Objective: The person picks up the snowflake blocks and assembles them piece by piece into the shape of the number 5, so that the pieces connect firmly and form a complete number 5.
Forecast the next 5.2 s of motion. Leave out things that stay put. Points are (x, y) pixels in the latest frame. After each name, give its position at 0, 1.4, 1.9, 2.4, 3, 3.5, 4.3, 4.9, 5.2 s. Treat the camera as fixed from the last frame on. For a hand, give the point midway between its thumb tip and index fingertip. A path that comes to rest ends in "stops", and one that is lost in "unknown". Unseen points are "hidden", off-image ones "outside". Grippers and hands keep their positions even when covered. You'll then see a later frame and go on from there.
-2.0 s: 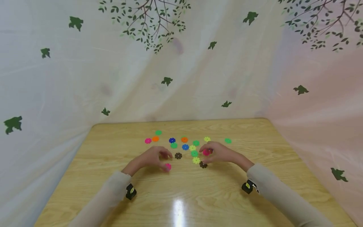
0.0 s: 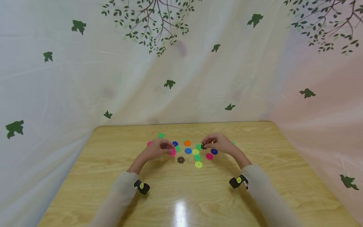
pink snowflake block: (173, 152) (184, 131) stops
brown snowflake block: (204, 146) (192, 128) (191, 129) (191, 130) stops
left hand: (174, 150) (184, 129) (186, 130) (186, 130) (186, 131) (185, 130) (186, 132) stops
right hand: (204, 145) (194, 127) (193, 128) (193, 129) (194, 131) (193, 131) (193, 132) stops

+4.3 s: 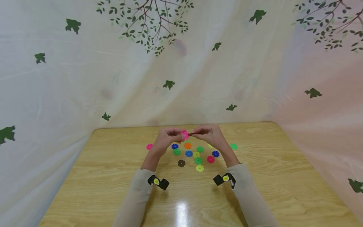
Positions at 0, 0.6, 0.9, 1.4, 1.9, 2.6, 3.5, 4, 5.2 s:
pink snowflake block: (185, 136) (185, 137) (185, 136) (182, 136) (181, 134) (179, 134) (178, 135) (178, 134) (176, 133)
brown snowflake block: (191, 134) (191, 135) (191, 135) (188, 135) (187, 135) (185, 135) (185, 135) (184, 135) (182, 132)
pink snowflake block: (211, 160) (211, 160) (211, 160) (211, 160) (211, 160) (211, 160) (209, 159) (209, 159) (206, 154)
left hand: (185, 134) (186, 136) (185, 135) (183, 135) (182, 134) (180, 134) (180, 134) stops
right hand: (193, 134) (192, 136) (192, 136) (190, 135) (200, 138) (211, 156) (210, 159) (209, 160) (206, 152)

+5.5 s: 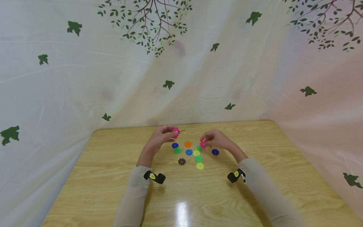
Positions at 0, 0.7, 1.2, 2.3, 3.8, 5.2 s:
pink snowflake block: (203, 144) (198, 132) (197, 128) (192, 131) stops
left hand: (178, 131) (179, 132) (181, 133) (182, 133) (184, 133) (185, 131)
right hand: (203, 143) (198, 130) (197, 127) (193, 130) stops

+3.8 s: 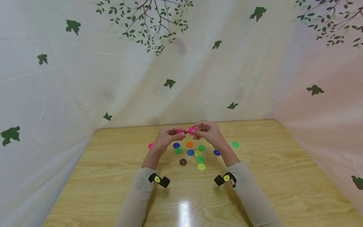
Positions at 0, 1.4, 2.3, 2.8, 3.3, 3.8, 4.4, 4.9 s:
pink snowflake block: (180, 132) (181, 132) (176, 139) (171, 138) stops
brown snowflake block: (186, 132) (187, 132) (181, 137) (175, 136) stops
pink snowflake block: (192, 131) (192, 130) (187, 132) (179, 129) stops
left hand: (185, 133) (187, 131) (187, 129) (180, 127) stops
right hand: (192, 129) (192, 129) (190, 131) (203, 139) (215, 149) (217, 152) stops

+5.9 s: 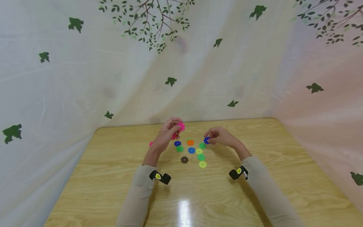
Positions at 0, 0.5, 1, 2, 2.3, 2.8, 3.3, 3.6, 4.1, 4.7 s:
pink snowflake block: (174, 137) (177, 138) (179, 138) (180, 139) (181, 140) hidden hidden hidden hidden (173, 139)
pink snowflake block: (181, 127) (183, 127) (184, 128) (186, 130) (188, 131) (187, 131) (187, 132) (188, 132) (184, 131) (180, 129)
dark blue snowflake block: (206, 140) (199, 130) (197, 127) (192, 128) (193, 128) (193, 129) (194, 129) (194, 130) (189, 130) (185, 127)
left hand: (182, 124) (185, 127) (187, 128) (189, 130) (190, 130) (190, 131) (191, 132) (191, 133) (186, 132) (183, 128)
right hand: (207, 139) (199, 128) (197, 126) (194, 127) (194, 127) (194, 128) (195, 128) (194, 129) (195, 130) (203, 141)

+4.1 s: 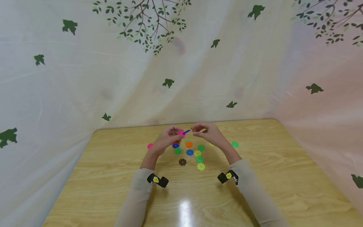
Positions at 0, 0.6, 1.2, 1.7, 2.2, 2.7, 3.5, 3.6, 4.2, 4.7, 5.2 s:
dark blue snowflake block: (187, 132) (182, 129) (182, 127) (181, 126) (183, 128) stops
green snowflake block: (201, 148) (201, 148) (200, 148) (200, 147) (197, 137) (192, 126) (189, 126) (189, 127) stops
left hand: (184, 134) (181, 130) (182, 128) (182, 127) (184, 129) stops
right hand: (193, 131) (201, 143) (201, 148) (201, 146) (197, 134) (194, 125) (191, 125) (191, 126) (189, 125) stops

